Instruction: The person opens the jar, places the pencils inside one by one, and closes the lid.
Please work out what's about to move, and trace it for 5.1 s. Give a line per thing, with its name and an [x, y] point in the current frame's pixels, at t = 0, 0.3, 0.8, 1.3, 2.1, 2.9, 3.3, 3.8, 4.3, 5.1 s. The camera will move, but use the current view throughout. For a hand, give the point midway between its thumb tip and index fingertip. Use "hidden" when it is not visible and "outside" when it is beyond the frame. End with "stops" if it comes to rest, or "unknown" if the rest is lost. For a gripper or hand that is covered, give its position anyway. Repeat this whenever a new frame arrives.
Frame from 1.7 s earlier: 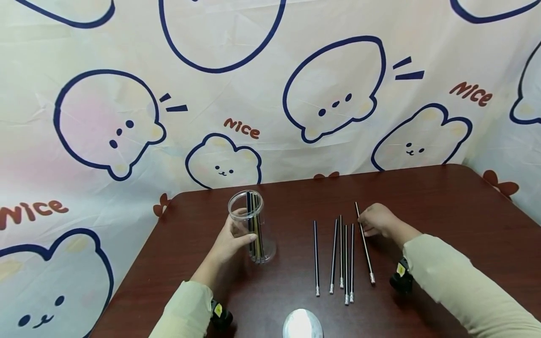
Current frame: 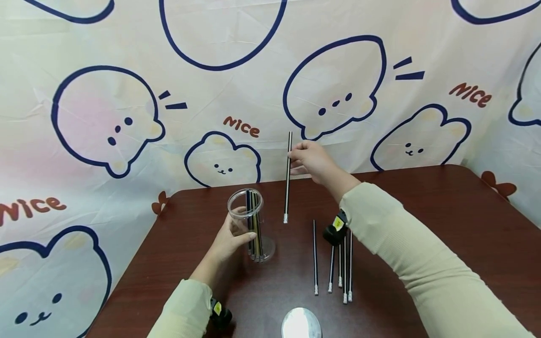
dark striped pencil with white eraser: [288, 177] [277, 167] [265, 159] [259, 168] [255, 185] [255, 200] [255, 206] [256, 211] [258, 220] hidden
right hand: [283, 153] [274, 144] [265, 138] [255, 146] [245, 150] [243, 163] [241, 169] [240, 176] [243, 183] [266, 181]

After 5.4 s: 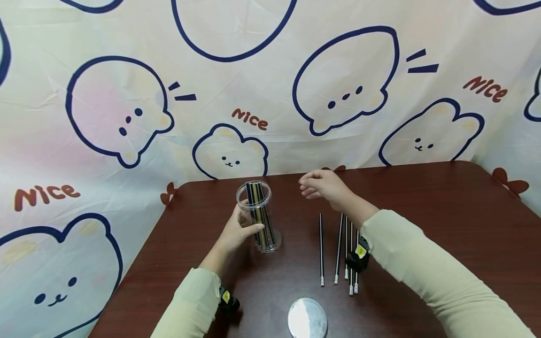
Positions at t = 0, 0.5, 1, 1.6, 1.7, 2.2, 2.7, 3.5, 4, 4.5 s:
blue striped pencil with white eraser: [357, 272] [357, 272] [357, 272] [357, 272] [360, 256] [375, 262] [377, 254] [348, 220] [328, 202] [308, 167]
right hand: [295, 182] [331, 195] [352, 213] [352, 221] [351, 222] [355, 224] [359, 218] [342, 182] [328, 165] [321, 131]

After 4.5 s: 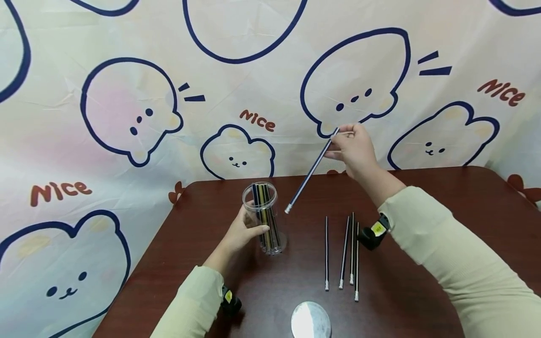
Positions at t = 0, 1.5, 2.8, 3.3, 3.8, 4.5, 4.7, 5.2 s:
blue striped pencil with white eraser: [312, 171] [272, 172] [276, 213] [276, 220] hidden hidden hidden hidden
right hand: [328, 133] [266, 133] [267, 186] [270, 194] [297, 198] [349, 213] [354, 219] [352, 230]

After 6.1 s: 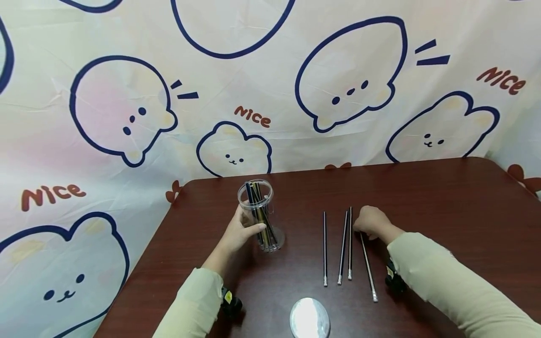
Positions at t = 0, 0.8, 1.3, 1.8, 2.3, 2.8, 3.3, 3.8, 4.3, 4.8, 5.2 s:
dark striped pencil with white eraser: [368, 263] [382, 250] [370, 250] [353, 242] [337, 221] [316, 182] [298, 152] [282, 149] [270, 169] [269, 193] [271, 207]
right hand: [355, 225] [361, 216] [349, 210] [334, 198] [325, 178] [318, 140] [305, 110] [288, 111] [266, 133] [258, 160] [259, 177]

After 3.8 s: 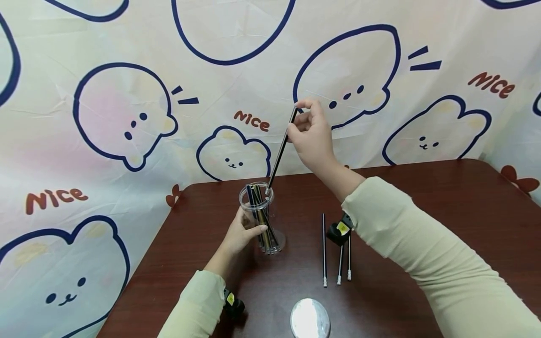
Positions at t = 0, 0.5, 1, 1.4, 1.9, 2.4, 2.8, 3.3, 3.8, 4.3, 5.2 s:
dark striped pencil with white eraser: [281, 151] [270, 170] [269, 193] [271, 208] [271, 220] hidden hidden hidden hidden hidden hidden
black and gold striped pencil with white eraser: [350, 247] [350, 247] [350, 247] [350, 247] [350, 247] [350, 247] [350, 247] [350, 247] [350, 247] [354, 234] [363, 230]
right hand: [287, 114] [265, 136] [258, 163] [259, 179] [260, 192] [284, 195] [305, 197] [337, 199] [347, 218] [345, 219] [349, 217]

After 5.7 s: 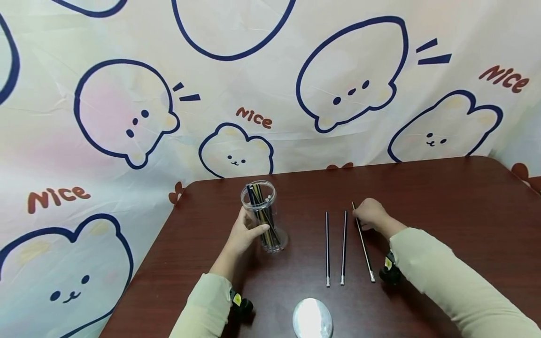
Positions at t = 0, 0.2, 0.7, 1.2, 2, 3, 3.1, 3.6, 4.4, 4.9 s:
black and gold striped pencil with white eraser: [363, 242] [358, 238] [340, 228] [326, 204] [291, 150] [272, 160] [271, 165] [268, 179] [270, 194] [273, 200]
right hand: [350, 214] [345, 209] [331, 195] [322, 169] [297, 115] [262, 128] [258, 133] [249, 150] [247, 162] [250, 165]

